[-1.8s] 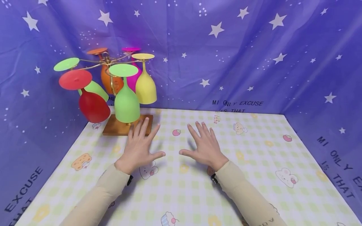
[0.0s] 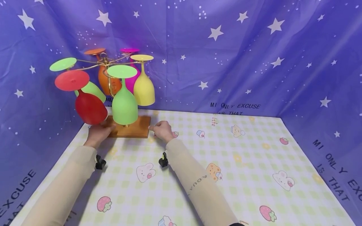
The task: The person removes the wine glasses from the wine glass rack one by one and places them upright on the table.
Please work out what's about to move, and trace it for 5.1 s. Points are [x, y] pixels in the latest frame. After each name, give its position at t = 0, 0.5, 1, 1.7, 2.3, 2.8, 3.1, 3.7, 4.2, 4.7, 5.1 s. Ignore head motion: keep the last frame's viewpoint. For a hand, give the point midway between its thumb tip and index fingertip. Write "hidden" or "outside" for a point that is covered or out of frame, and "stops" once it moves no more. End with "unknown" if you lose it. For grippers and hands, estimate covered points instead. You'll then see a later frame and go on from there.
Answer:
gold wine glass rack with wooden base: [114, 102] [114, 102] [114, 103] [114, 102] [115, 102] [123, 102] [127, 101] [136, 101] [141, 101] [147, 101] [152, 102]
green plastic wine glass: [124, 100] [125, 101] [124, 101] [124, 101] [126, 101] [134, 102] [139, 103] [149, 103] [154, 104] [161, 105] [166, 106]
yellow plastic wine glass: [144, 85] [144, 85] [144, 85] [144, 86] [145, 86] [152, 87] [156, 87] [165, 88] [170, 88] [177, 89] [181, 90]
left hand: [114, 122] [108, 128] [109, 131] [108, 131] [110, 131] [115, 131] [118, 132] [126, 133] [130, 132] [135, 133] [140, 131]
right hand: [155, 128] [150, 131] [151, 132] [150, 132] [152, 132] [159, 132] [162, 133] [169, 134] [173, 135] [178, 135] [181, 136]

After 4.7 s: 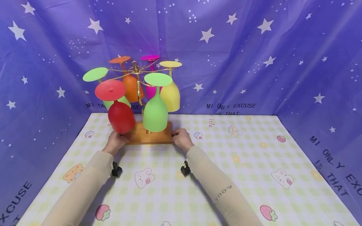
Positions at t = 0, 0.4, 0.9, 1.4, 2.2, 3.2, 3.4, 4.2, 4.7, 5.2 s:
gold wine glass rack with wooden base: [141, 105] [146, 106] [152, 106] [160, 106] [160, 106] [167, 106] [172, 105] [182, 106] [184, 106] [185, 106]
green plastic wine glass: [156, 109] [160, 109] [167, 110] [175, 110] [176, 110] [184, 110] [189, 110] [200, 111] [203, 111] [203, 111]
yellow plastic wine glass: [171, 92] [175, 93] [181, 94] [190, 94] [189, 94] [195, 94] [202, 95] [214, 97] [217, 97] [217, 97]
left hand: [132, 138] [137, 136] [141, 136] [146, 139] [147, 139] [152, 140] [156, 139] [164, 139] stops
right hand: [175, 138] [178, 139] [183, 139] [189, 139] [189, 139] [195, 139] [199, 139] [208, 140] stops

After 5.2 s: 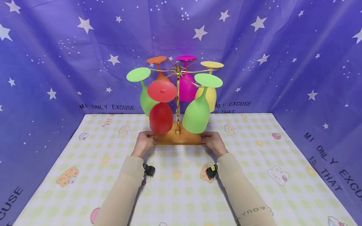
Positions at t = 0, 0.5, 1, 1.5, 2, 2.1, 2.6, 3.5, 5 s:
green plastic wine glass: [198, 110] [198, 110] [198, 110] [198, 110] [198, 109] [198, 110] [200, 112] [195, 109] [212, 119]
yellow plastic wine glass: [210, 96] [207, 95] [202, 92] stops
right hand: [206, 139] [206, 138] [210, 130] [227, 100] [223, 83] [222, 83] [221, 84] [208, 71] [239, 89]

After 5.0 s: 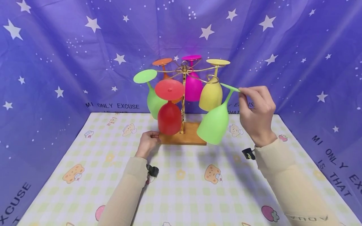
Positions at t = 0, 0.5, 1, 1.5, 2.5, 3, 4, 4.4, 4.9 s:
green plastic wine glass: [217, 119] [211, 133] [205, 139] [194, 143] [176, 146] [161, 143] [128, 124] [112, 112] [105, 111]
left hand: [164, 138] [168, 136] [184, 149] [186, 151] [167, 148] [153, 146] [127, 123] [115, 112] [106, 106]
right hand: [247, 90] [241, 107] [236, 117] [227, 127] [211, 139] [210, 133] [207, 136] stops

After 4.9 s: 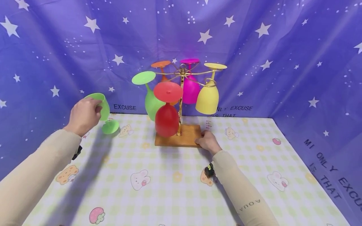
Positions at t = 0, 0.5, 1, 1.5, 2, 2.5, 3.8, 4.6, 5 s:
green plastic wine glass: [102, 111] [97, 112] [96, 114] [96, 114] [93, 112] stops
left hand: [103, 106] [98, 106] [100, 107] [99, 107] [109, 106] [137, 120] [161, 140] stops
right hand: [203, 138] [203, 138] [204, 138] [203, 138] [203, 138] [203, 138] [203, 137] [207, 133] [223, 117]

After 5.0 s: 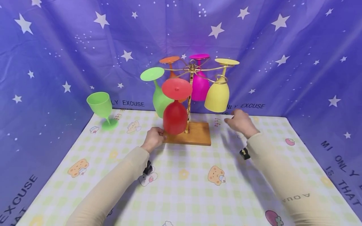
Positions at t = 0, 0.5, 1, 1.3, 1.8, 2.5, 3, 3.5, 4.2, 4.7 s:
yellow plastic wine glass: [219, 92] [219, 92] [219, 92] [218, 92] [216, 92] [221, 96] [221, 99] [220, 104] [220, 109] [217, 110]
right hand: [233, 116] [254, 76] [244, 62] [238, 65] [236, 65] [239, 66] [242, 70] [243, 73] [244, 77] [237, 75]

